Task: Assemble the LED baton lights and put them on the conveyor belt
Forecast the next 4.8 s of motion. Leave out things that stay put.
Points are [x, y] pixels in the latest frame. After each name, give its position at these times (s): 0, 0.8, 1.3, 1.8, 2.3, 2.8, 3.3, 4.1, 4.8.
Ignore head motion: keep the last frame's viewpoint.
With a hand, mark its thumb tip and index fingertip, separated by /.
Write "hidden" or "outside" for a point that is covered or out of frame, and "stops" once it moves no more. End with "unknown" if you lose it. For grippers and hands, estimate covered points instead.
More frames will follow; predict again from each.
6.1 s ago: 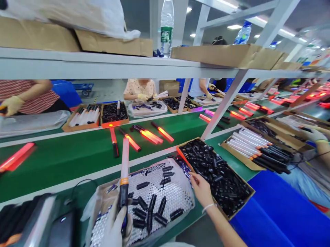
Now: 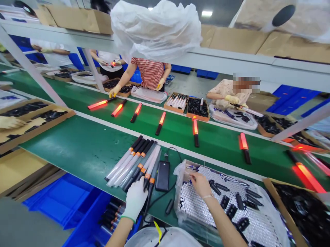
LED baton with black handle and orange ring: [152, 180] [165, 169] [171, 166] [170, 149] [170, 136] [180, 143] [178, 145] [181, 143] [194, 152]
small blue battery: hidden hidden hidden [199, 187] [199, 182] [203, 177] hidden hidden hidden
left hand: [143, 188]/[143, 178] [172, 190]/[167, 175] [170, 178]/[174, 175] unknown
right hand: [192, 178]/[188, 176] [188, 177]/[186, 176] [189, 174]/[187, 172] [202, 188]/[200, 186] [202, 184]/[200, 183] [207, 177]/[205, 177] [193, 172]/[187, 169] [182, 141]/[181, 141] [194, 148]/[193, 148]

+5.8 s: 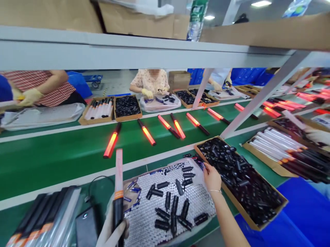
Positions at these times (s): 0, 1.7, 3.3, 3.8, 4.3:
LED baton with black handle and orange ring: [119, 195] hidden hidden hidden [96, 208]
small blue battery: [203, 165] outside [106, 230] [122, 198] [123, 197]
right hand: [203, 169]/[201, 165] outside [104, 223]/[107, 215] [121, 201]/[122, 196] [128, 199]/[124, 197]

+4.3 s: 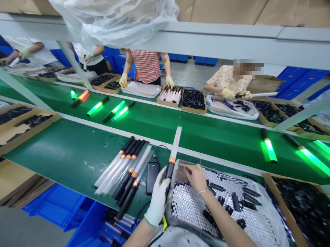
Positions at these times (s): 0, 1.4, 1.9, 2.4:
LED baton with black handle and orange ring: [172, 161] [176, 179] [183, 179] [180, 169]
left hand: [170, 177]/[164, 167] [169, 189]/[172, 181] [174, 190]/[181, 185] [179, 186]/[174, 174]
right hand: [186, 170]/[182, 167] [179, 199]/[175, 198] [179, 196]/[177, 192] [195, 180]/[192, 177]

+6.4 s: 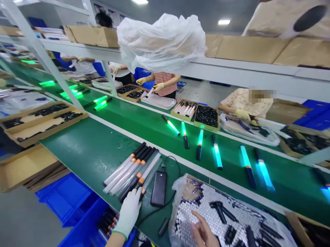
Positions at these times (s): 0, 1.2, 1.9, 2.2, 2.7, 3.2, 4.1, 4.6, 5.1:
LED baton with black handle and orange ring: [144, 189] [154, 182] [180, 185] [184, 188] [180, 186] [180, 182] [185, 180] [185, 176] [188, 173]
small blue battery: hidden [185, 196] [189, 214] [185, 218] [184, 218] [180, 216] hidden hidden hidden
left hand: [136, 201]/[141, 189] [155, 194]/[158, 193] [183, 208]/[182, 189] [182, 202]/[182, 188] [181, 208]/[183, 189] [180, 198]/[177, 182] [184, 207]/[180, 189] [175, 195]/[176, 186] [178, 193]/[178, 181]
right hand: [194, 223]/[192, 212] [185, 195]/[184, 189] [195, 217]/[192, 208] [194, 218]/[189, 210] [191, 219]/[188, 211] [183, 230]/[177, 222] [186, 223]/[182, 222] [195, 183]/[191, 182] [195, 182]/[192, 178]

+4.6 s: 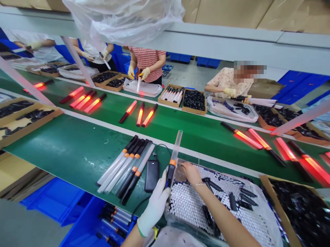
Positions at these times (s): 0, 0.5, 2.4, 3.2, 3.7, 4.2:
LED baton with black handle and orange ring: [173, 163] [176, 159] [169, 168] [178, 169] [184, 168] [190, 167]
small blue battery: hidden [183, 168] [168, 197] hidden hidden hidden
black plastic battery cover: hidden hidden hidden [208, 181] [208, 180] [198, 198]
left hand: [165, 182]/[166, 173] [168, 179]/[167, 168] [161, 185]/[165, 174] [178, 188]/[169, 178] unknown
right hand: [185, 167]/[181, 166] [184, 166]/[182, 162] [173, 193]/[171, 189] [200, 202]/[196, 198] [210, 184]/[206, 177] [195, 199]/[196, 189]

